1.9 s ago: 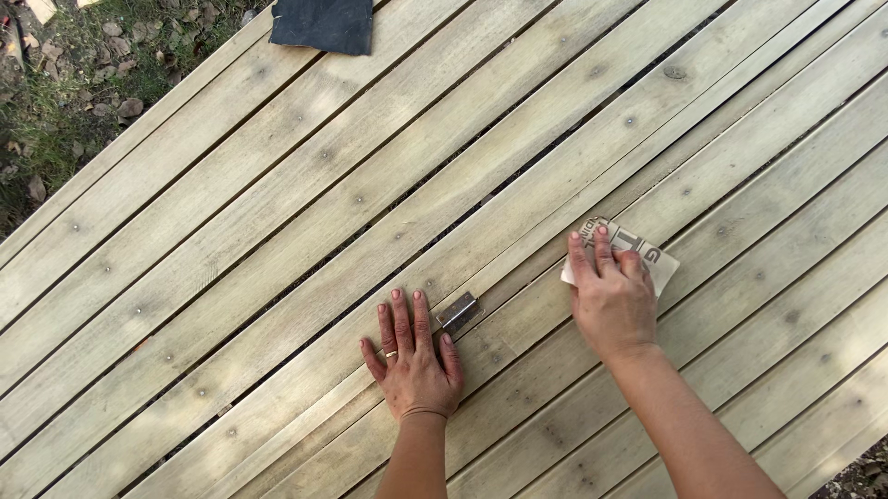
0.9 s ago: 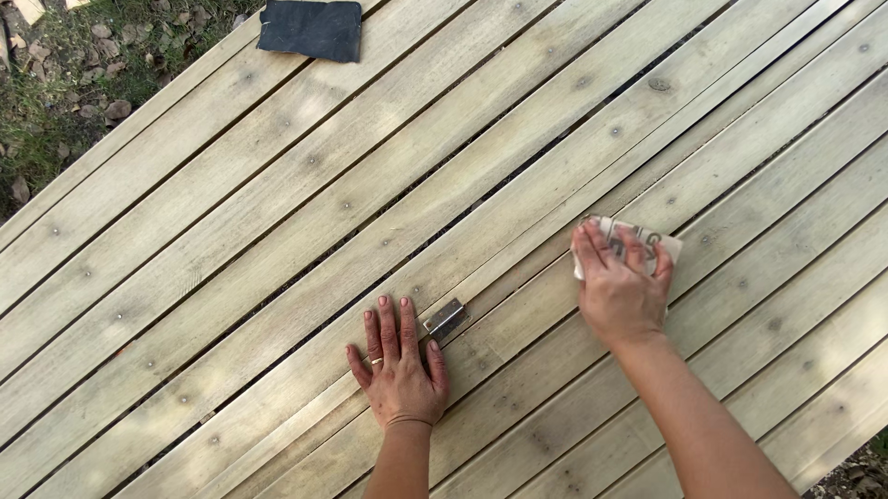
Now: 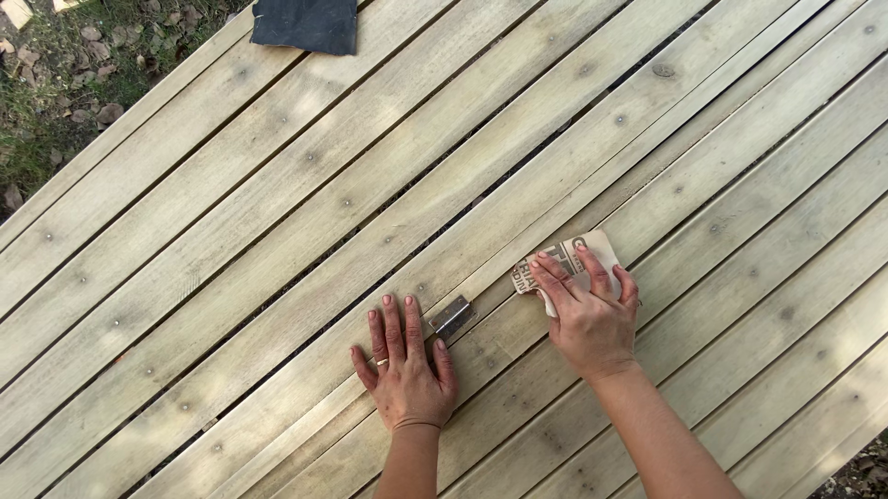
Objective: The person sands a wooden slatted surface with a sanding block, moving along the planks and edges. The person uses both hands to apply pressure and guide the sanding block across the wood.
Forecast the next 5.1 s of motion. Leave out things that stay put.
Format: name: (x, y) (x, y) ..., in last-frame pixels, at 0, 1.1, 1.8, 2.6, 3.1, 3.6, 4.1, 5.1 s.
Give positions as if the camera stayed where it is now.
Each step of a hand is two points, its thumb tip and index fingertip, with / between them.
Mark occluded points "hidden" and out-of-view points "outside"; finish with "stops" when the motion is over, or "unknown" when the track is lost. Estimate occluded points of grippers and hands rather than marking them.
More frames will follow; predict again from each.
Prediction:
tan printed sandpaper sheet: (569, 273) (587, 260) (512, 370) (616, 190) (573, 221) (553, 239) (525, 264) (458, 358)
left hand: (437, 343)/(409, 297) (433, 340)/(406, 294) (478, 356)/(462, 303) (646, 203)/(653, 169) (598, 235)/(608, 199) (582, 249)/(587, 212) (556, 277)/(558, 241) (481, 378)/(489, 329)
right hand: (562, 302)/(546, 275) (565, 290)/(540, 269) (524, 341)/(507, 336) (640, 253)/(664, 204) (634, 253)/(658, 205) stops

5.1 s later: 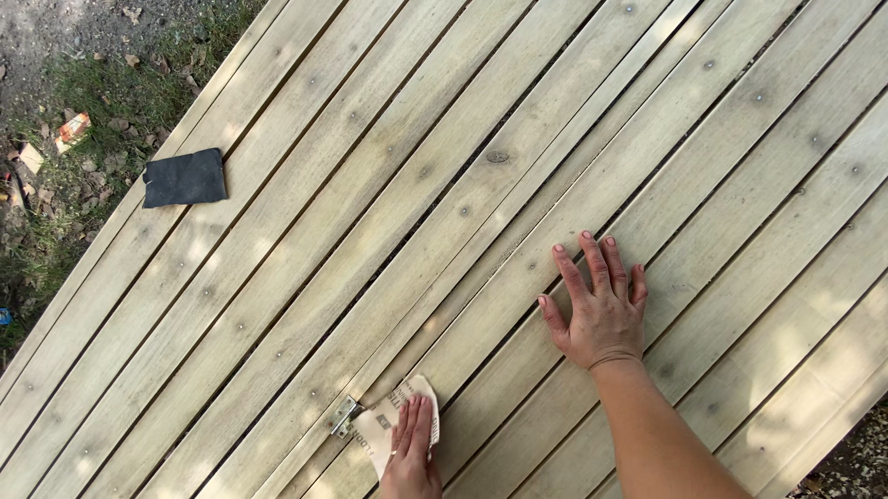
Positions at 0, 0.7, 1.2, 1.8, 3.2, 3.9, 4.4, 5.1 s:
tan printed sandpaper sheet: (395, 424) (419, 356) (360, 464) (339, 402) (300, 451) (337, 386) (320, 399) (341, 368)
left hand: (422, 440)/(423, 390) (455, 371)/(439, 331) (383, 488)/(374, 438) (363, 422)/(354, 385) outside outside outside outside
right hand: (543, 297)/(556, 248) (544, 287)/(557, 236) (546, 262)/(559, 214) (541, 252)/(554, 204) (309, 467)/(268, 469) (351, 406)/(313, 404) (336, 411)/(295, 420) (376, 390)/(328, 389)

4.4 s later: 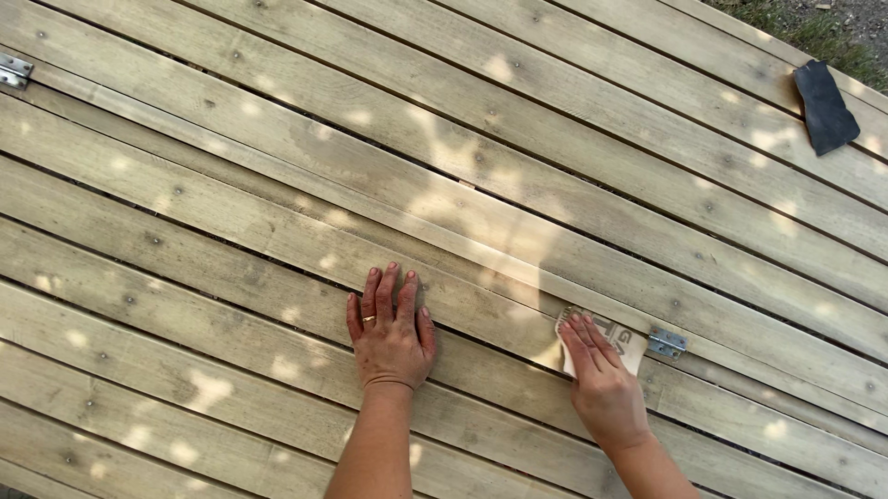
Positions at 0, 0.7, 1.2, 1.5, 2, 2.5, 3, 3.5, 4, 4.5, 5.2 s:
tan printed sandpaper sheet: (601, 344) (588, 329) (539, 290) (481, 261) (546, 280) (530, 278) (244, 141) (273, 140) (401, 201) (405, 207) (428, 220)
left hand: (421, 310)/(412, 272) (425, 318)/(413, 277) (422, 318)/(411, 279) (422, 318)/(411, 278) (425, 319)/(414, 279) (263, 271)/(204, 242) (277, 269)/(224, 235) (277, 263)/(217, 227) stops
right hand: (581, 355)/(560, 320) (572, 365)/(564, 323) (536, 324)/(507, 299) (496, 304)/(461, 273) (534, 328)/(512, 294) (520, 316)/(497, 275) (254, 191)/(223, 156) (262, 185)/(242, 160) (416, 238)/(367, 209) (415, 250)/(365, 215) (430, 258)/(386, 218)

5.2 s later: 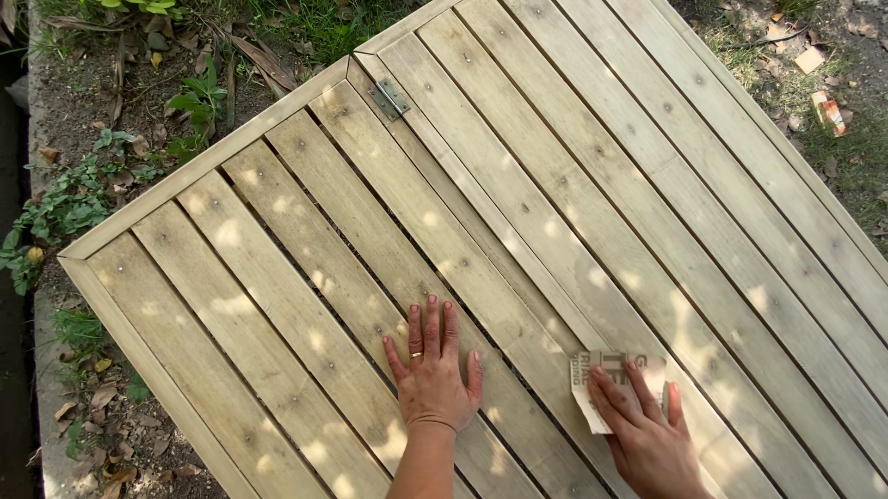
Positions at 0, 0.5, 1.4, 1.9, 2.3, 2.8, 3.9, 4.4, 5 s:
tan printed sandpaper sheet: (617, 390) (506, 239) (665, 483) (527, 308) (638, 451) outside outside outside outside
left hand: (472, 352)/(445, 301) (467, 353)/(443, 303) (464, 361)/(443, 311) (452, 364)/(430, 315) (444, 369)/(420, 319) (424, 358)/(400, 308) outside/(597, 482) outside/(595, 475) outside/(567, 460)
right hand: (596, 418)/(578, 364) (490, 276)/(473, 242) outside/(621, 450) (511, 347)/(506, 308) (602, 487)/(607, 447) outside outside outside outside

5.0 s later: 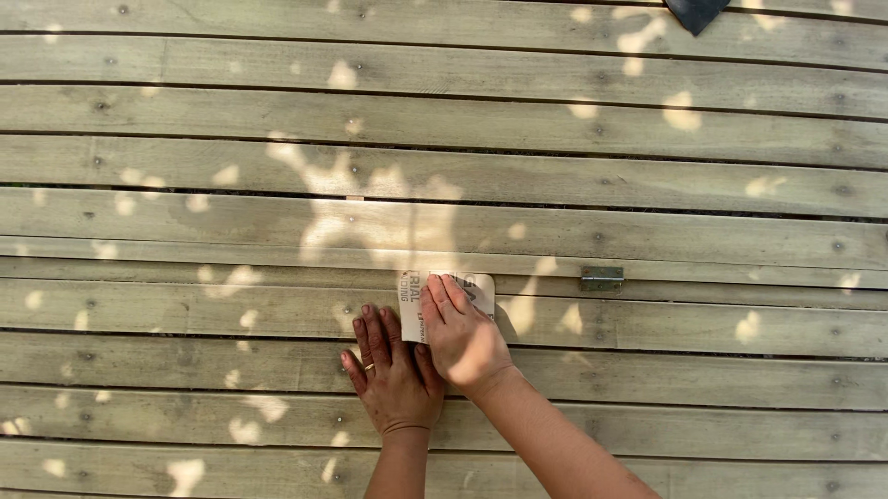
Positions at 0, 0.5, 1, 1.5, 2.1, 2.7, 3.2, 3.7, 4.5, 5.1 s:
tan printed sandpaper sheet: (445, 305) (446, 306) (449, 320) (481, 336) (456, 322) (402, 325) (508, 331) (444, 337) (442, 330) (395, 345)
left hand: (418, 342)/(381, 308) (419, 346)/(385, 309) (419, 343)/(385, 306) (483, 346)/(483, 320) (481, 356)/(501, 313) (428, 346)/(452, 305) (542, 346)/(555, 310) (481, 345)/(492, 304) (486, 331)/(483, 295) (432, 357)/(443, 321)
right hand: (446, 325)/(438, 289) (450, 326)/(437, 288) (435, 323)/(425, 294) (537, 336)/(536, 322) (607, 337)/(631, 309) (615, 337)/(638, 309) (614, 337)/(635, 309) (617, 336)/(638, 308) (619, 337)/(642, 308) (619, 343)/(641, 315)

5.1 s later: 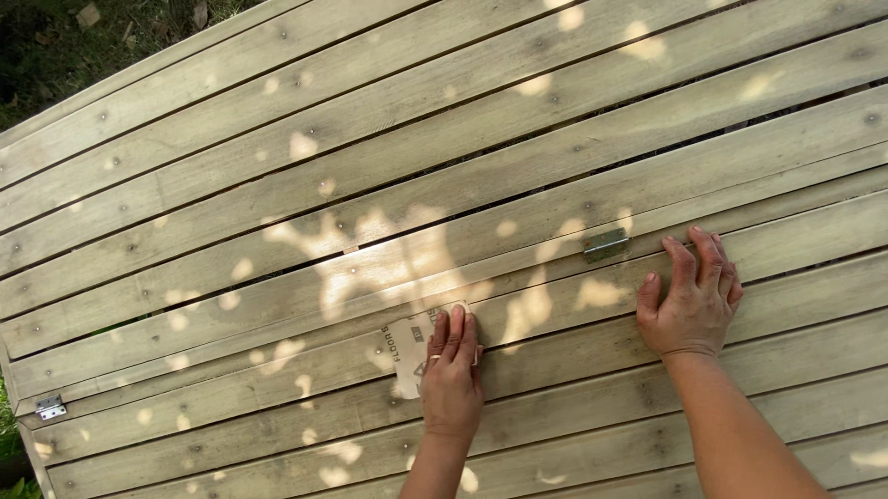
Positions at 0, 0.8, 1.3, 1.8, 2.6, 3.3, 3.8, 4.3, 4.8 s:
tan printed sandpaper sheet: (430, 349) (589, 308) (562, 314) (592, 297) (596, 269) (801, 217) outside outside outside
left hand: (469, 350)/(467, 314) (637, 302)/(625, 260) (590, 316)/(595, 270) (618, 312)/(631, 263) (629, 309)/(646, 262) (829, 271)/(855, 222) outside outside outside
right hand: (653, 277)/(667, 242) (720, 281)/(750, 253) (786, 294)/(805, 257) (782, 300)/(803, 262) (791, 308)/(843, 268) (758, 333)/(794, 307) outside outside outside

